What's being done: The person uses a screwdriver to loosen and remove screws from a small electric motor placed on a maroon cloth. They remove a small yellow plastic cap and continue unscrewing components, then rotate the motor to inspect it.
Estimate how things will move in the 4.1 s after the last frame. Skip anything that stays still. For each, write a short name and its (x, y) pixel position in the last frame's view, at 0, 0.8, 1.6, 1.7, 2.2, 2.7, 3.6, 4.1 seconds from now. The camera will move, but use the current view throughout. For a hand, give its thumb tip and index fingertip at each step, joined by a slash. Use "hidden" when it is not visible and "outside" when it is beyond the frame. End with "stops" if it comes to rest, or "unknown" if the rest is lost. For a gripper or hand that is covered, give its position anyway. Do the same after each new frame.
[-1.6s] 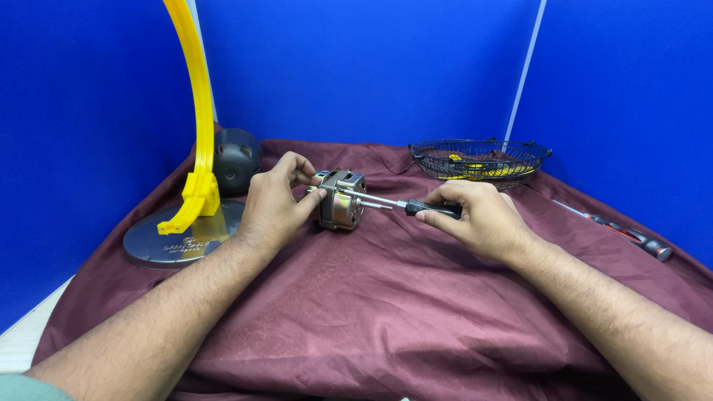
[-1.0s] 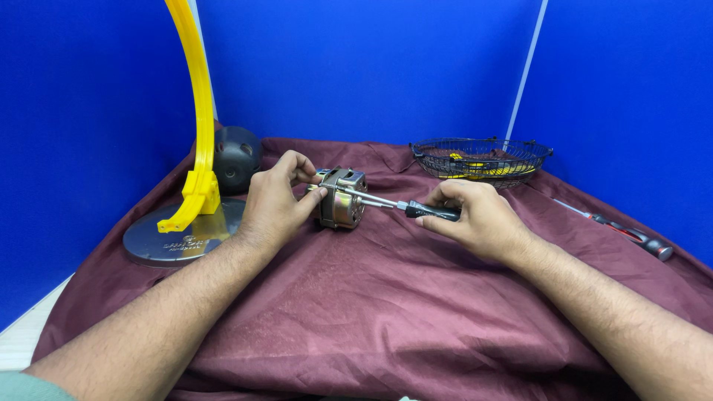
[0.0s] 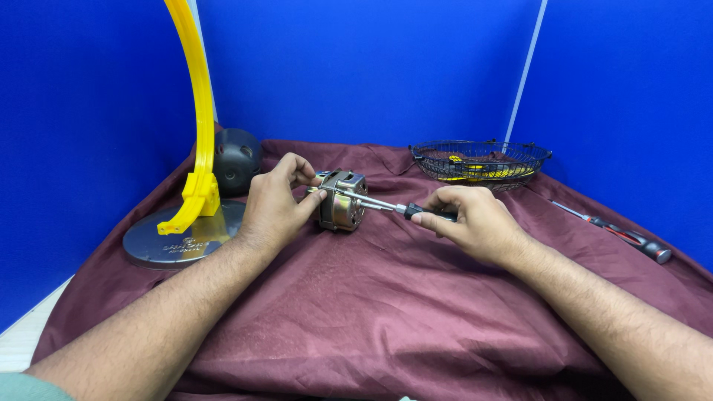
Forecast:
black-handled screwdriver: (414, 212) (417, 211) (418, 219) (418, 219) (427, 220) (428, 220) (439, 224) hidden
left hand: (323, 190)/(309, 176) (322, 190)/(310, 176) (322, 191)/(308, 171) (323, 192)/(306, 167) (319, 197)/(300, 170) (314, 192)/(302, 177) (318, 181)/(312, 173) (372, 230)/(368, 200)
right hand: (418, 221)/(425, 215) (418, 228)/(430, 217) (419, 211)/(419, 237) (420, 212)/(421, 237) (433, 217)/(435, 239) (435, 219)/(437, 240) (448, 238)/(456, 222) (385, 237)/(373, 215)

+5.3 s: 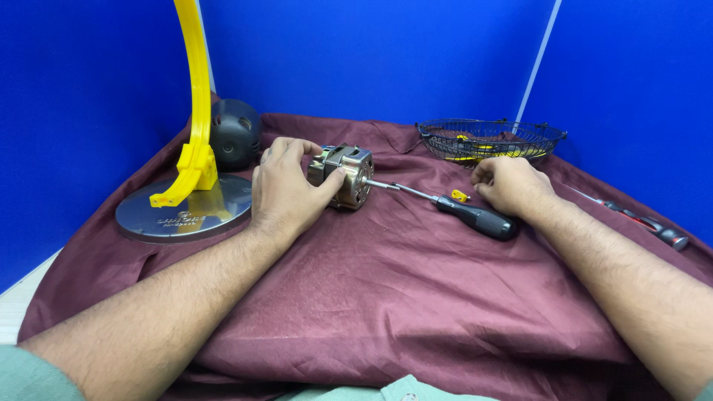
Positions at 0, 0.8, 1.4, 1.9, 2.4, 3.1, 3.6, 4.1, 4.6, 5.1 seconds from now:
black-handled screwdriver: (448, 205) (448, 205) (448, 205) (448, 205) (448, 205) (448, 205) (448, 205) (448, 205) (447, 205) (428, 187)
left hand: (341, 172)/(315, 155) (337, 177)/(315, 167) (339, 179)/(316, 165) (339, 178)/(315, 169) (339, 179)/(316, 169) (340, 176)/(317, 169) (338, 175)/(314, 166) (337, 174)/(319, 170) (335, 173)/(315, 168) (329, 172)/(317, 161)

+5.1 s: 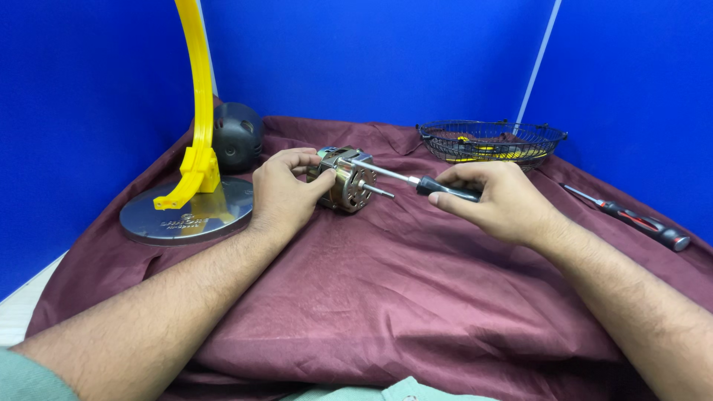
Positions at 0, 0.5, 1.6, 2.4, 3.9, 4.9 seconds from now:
black-handled screwdriver: (429, 187) (422, 192) (422, 188) (415, 202) (412, 184) (423, 188)
right hand: (435, 200)/(437, 186) (428, 205)/(433, 190) (419, 201)/(441, 187) (413, 200)/(427, 208) (408, 188)/(435, 202) (410, 204)/(426, 186)

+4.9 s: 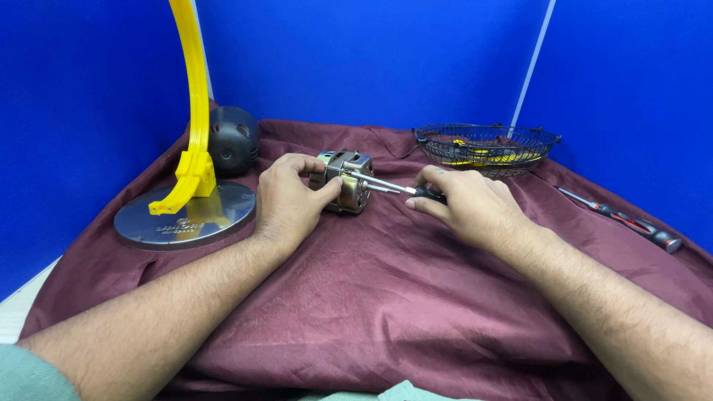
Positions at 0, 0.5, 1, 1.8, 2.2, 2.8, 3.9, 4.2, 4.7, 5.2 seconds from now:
black-handled screwdriver: (421, 193) (405, 226) (436, 207) (423, 201) (424, 194) (423, 184) (426, 175) (421, 187) (420, 182) (420, 180)
right hand: (408, 208)/(424, 191) (409, 232)/(419, 215) (436, 220)/(438, 219) (430, 216)/(426, 196) (432, 210)/(431, 187) (428, 198)/(430, 178) (424, 187)/(436, 171) (421, 195)/(431, 185) (417, 193)/(434, 186) (415, 194)/(436, 189)

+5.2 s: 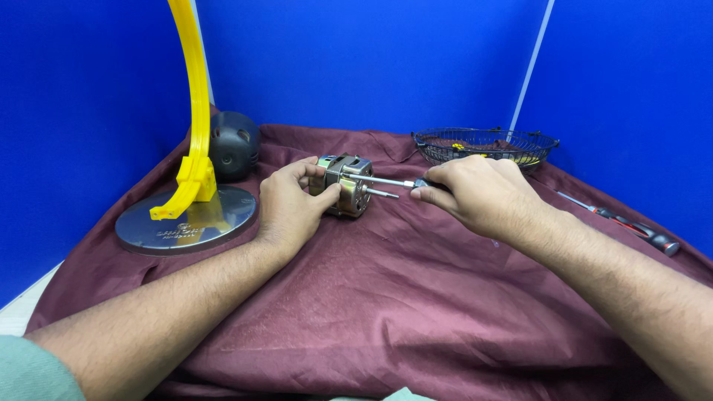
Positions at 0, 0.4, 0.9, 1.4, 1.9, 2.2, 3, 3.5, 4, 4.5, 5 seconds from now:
black-handled screwdriver: (420, 185) (419, 193) (419, 221) (423, 200) (416, 208) (416, 209) (441, 217) stops
left hand: (336, 188)/(325, 178) (337, 188)/(325, 177) (339, 189)/(325, 172) (338, 188)/(324, 170) (338, 189)/(319, 169) (339, 188)/(319, 172) (335, 185)/(319, 162) (331, 181)/(327, 152) (344, 180)/(322, 151) (336, 171)/(324, 153) (334, 182)/(318, 156)
right hand: (416, 199)/(436, 193) (409, 208)/(433, 199) (420, 202)/(420, 232) (417, 203)/(428, 203) (412, 217)/(424, 212) (412, 216)/(426, 210) (375, 188)/(387, 160) (359, 196)/(365, 158) (366, 177)/(365, 160) (372, 198)/(369, 146) (358, 222)/(361, 147)

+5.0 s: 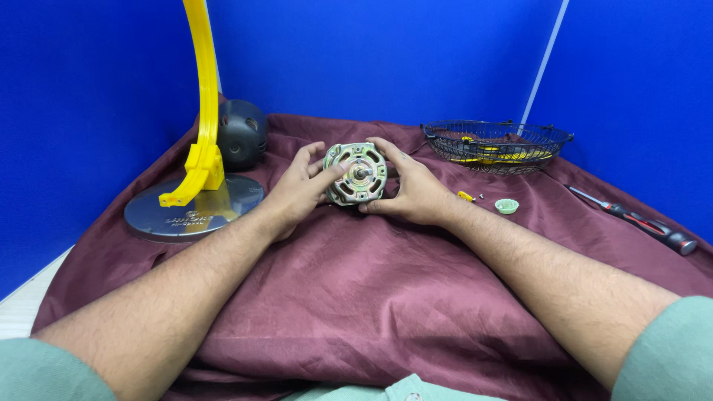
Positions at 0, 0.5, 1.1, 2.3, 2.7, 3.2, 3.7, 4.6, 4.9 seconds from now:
left hand: (342, 171)/(325, 145) (347, 209)/(324, 141) (347, 213)/(334, 143) (357, 209)/(337, 149) (359, 212)/(334, 147) (368, 209)/(324, 151) (330, 172)/(325, 162) (344, 191)/(325, 165) (348, 195)/(327, 163)
right hand: (364, 212)/(370, 137) (364, 204)/(376, 135) (365, 205)/(373, 138) (369, 208)/(374, 140) (370, 214)/(376, 142) (375, 204)/(375, 149) (373, 182)/(378, 151) (364, 206)/(378, 165) (362, 209)/(384, 158)

